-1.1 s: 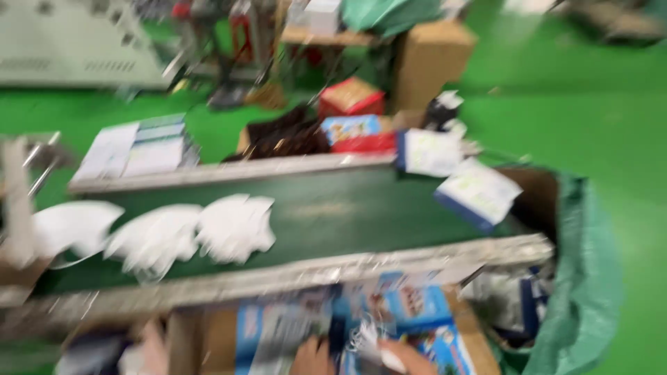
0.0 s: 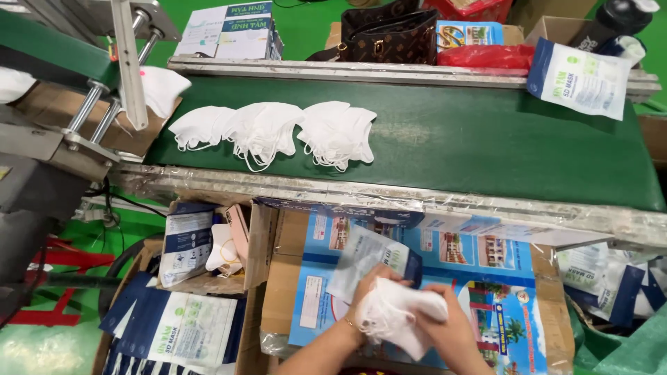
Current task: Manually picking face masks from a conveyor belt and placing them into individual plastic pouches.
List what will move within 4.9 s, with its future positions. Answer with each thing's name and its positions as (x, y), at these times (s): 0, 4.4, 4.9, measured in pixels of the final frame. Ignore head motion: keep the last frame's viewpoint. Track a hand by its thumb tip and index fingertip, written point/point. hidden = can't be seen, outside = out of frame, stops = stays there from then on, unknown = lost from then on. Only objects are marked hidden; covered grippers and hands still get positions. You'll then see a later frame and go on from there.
bundle of empty white and blue pouches: (182, 327) (201, 294) (102, 344)
left hand: (399, 281)/(389, 280) (192, 302)/(159, 330) outside/(87, 360)

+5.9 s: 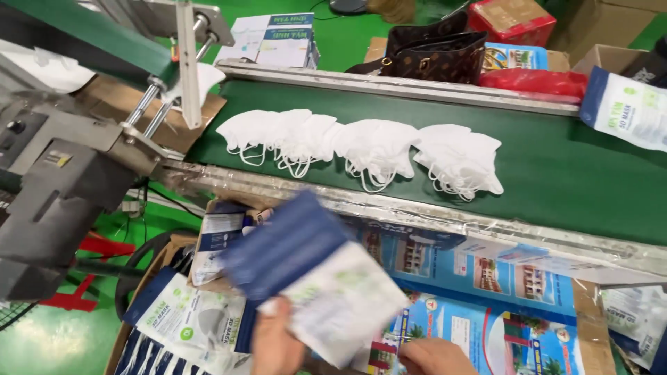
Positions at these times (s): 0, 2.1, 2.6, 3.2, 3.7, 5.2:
bundle of empty white and blue pouches: (313, 276) (375, 272) stops
stack of white face masks: (459, 158) (459, 158) (459, 158) (471, 162) (480, 307) (483, 319)
left hand: (285, 296)/(292, 279) (234, 271)/(229, 259) (446, 204)/(433, 162) (463, 186)/(464, 163) (460, 316)/(458, 268) (397, 280)/(396, 260)
right hand: (413, 361)/(410, 353) (488, 281)/(493, 265) (482, 313)/(494, 300) (483, 315)/(495, 303) (497, 327)/(506, 307) (502, 339)/(497, 310)

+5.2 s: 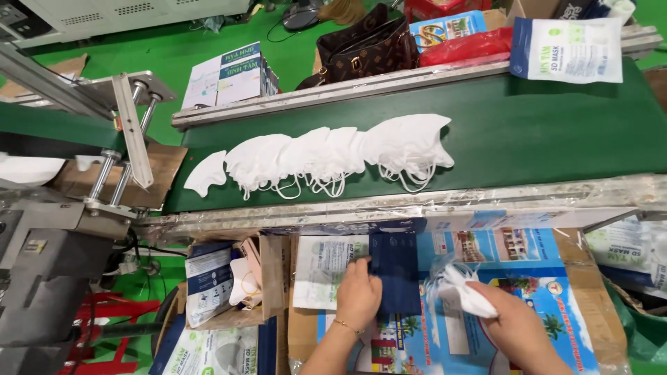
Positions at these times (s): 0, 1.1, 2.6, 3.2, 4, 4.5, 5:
stack of white face masks: (464, 294) (456, 299) (431, 311) hidden hidden hidden hidden
white and blue mask pouch: (354, 272) (352, 273) (400, 327) (415, 350) (610, 140) stops
stack of white face masks: (409, 144) (409, 144) (409, 144) (409, 144) (405, 141) (462, 259) (447, 295)
left hand: (373, 277)/(370, 258) (374, 279)/(372, 257) (401, 297)/(395, 284) (416, 318)/(415, 309) (443, 168)/(413, 126) (433, 269)/(439, 250) (437, 313)/(445, 265)
right hand: (483, 309)/(473, 281) (480, 318)/(461, 290) (421, 332)/(411, 316) (428, 323)/(426, 305) (482, 299)/(471, 289) (492, 284)/(487, 253) (437, 319)/(456, 278)

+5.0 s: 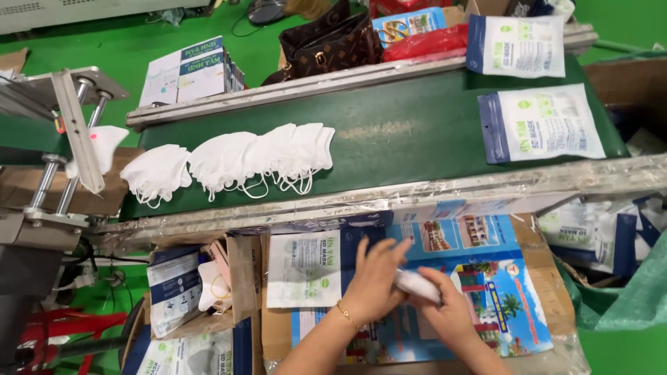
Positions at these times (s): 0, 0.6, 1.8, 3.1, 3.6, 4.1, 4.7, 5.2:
stack of white face masks: (417, 283) (458, 298) (421, 284) (403, 298) (388, 312) (425, 286) hidden hidden
white and blue mask pouch: hidden (327, 271) (325, 271) (365, 263) (363, 256) (357, 272) (386, 321) (393, 315)
left hand: (407, 302)/(413, 254) (346, 274)/(343, 253) (345, 265)/(340, 257) (369, 283)/(365, 277) (386, 287)/(377, 286) (399, 300)/(390, 302) (396, 295)/(394, 298) (389, 301)/(386, 292)
right hand: (408, 307)/(424, 266) (463, 297)/(449, 274) (438, 302)/(421, 279) (393, 293)/(393, 301) (391, 326)/(390, 314) (409, 289)/(411, 281) (409, 323)/(405, 313) (412, 315)/(410, 296)

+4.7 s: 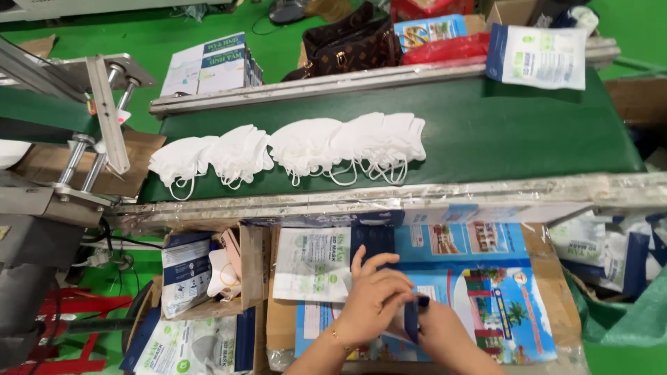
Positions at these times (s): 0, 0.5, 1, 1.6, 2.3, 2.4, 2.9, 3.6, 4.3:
white and blue mask pouch: (394, 316) (402, 310) (411, 298) (566, 183) stops
stack of white face masks: (382, 139) (382, 139) (382, 139) (404, 141) (417, 294) (419, 291) (464, 309) (399, 303) (408, 325)
white and blue mask pouch: hidden hidden hidden hidden (331, 267) (331, 267) (331, 267) (351, 270) (386, 331)
left hand: (406, 290)/(404, 293) (399, 295)/(397, 287) (393, 264)/(392, 255) (405, 158)/(404, 132) (401, 314)/(406, 259) (410, 312)/(413, 262) (359, 270)/(355, 251) (391, 292)/(386, 288) (407, 295)/(407, 291)
right hand: (415, 321)/(411, 310) (420, 312)/(419, 293) (443, 300)/(440, 290) (495, 253)/(492, 231) (420, 310)/(428, 266) (415, 313)/(424, 264) (468, 296)/(461, 282) (409, 303)/(412, 287) (412, 339)/(402, 321)

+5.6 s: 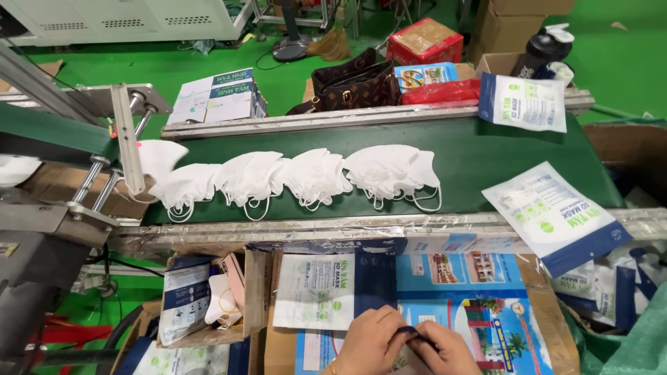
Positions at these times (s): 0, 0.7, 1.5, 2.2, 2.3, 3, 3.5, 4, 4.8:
white and blue mask pouch: (404, 352) (493, 243) (589, 139) (589, 139) hidden hidden hidden hidden hidden
stack of white face masks: (391, 171) (391, 171) (443, 268) (427, 318) (429, 320) (428, 313) (431, 307) (417, 327) hidden
white and blue mask pouch: hidden hidden hidden (336, 286) (336, 286) (334, 291) (383, 279) (386, 335) (401, 347)
left hand: (406, 335)/(402, 329) (389, 241)/(377, 216) (420, 269)/(427, 259) (418, 337)/(426, 286) (415, 331)/(421, 289) (355, 283)/(350, 277) (398, 316)/(388, 316) (399, 306)/(397, 297) (406, 318)/(402, 311)
right hand: (415, 344)/(413, 339) (510, 281)/(513, 257) (479, 294)/(472, 266) (417, 334)/(424, 307) (429, 329)/(430, 311) (438, 327)/(433, 307) (416, 313)/(423, 304) (412, 343)/(406, 319) (417, 331)/(414, 314)

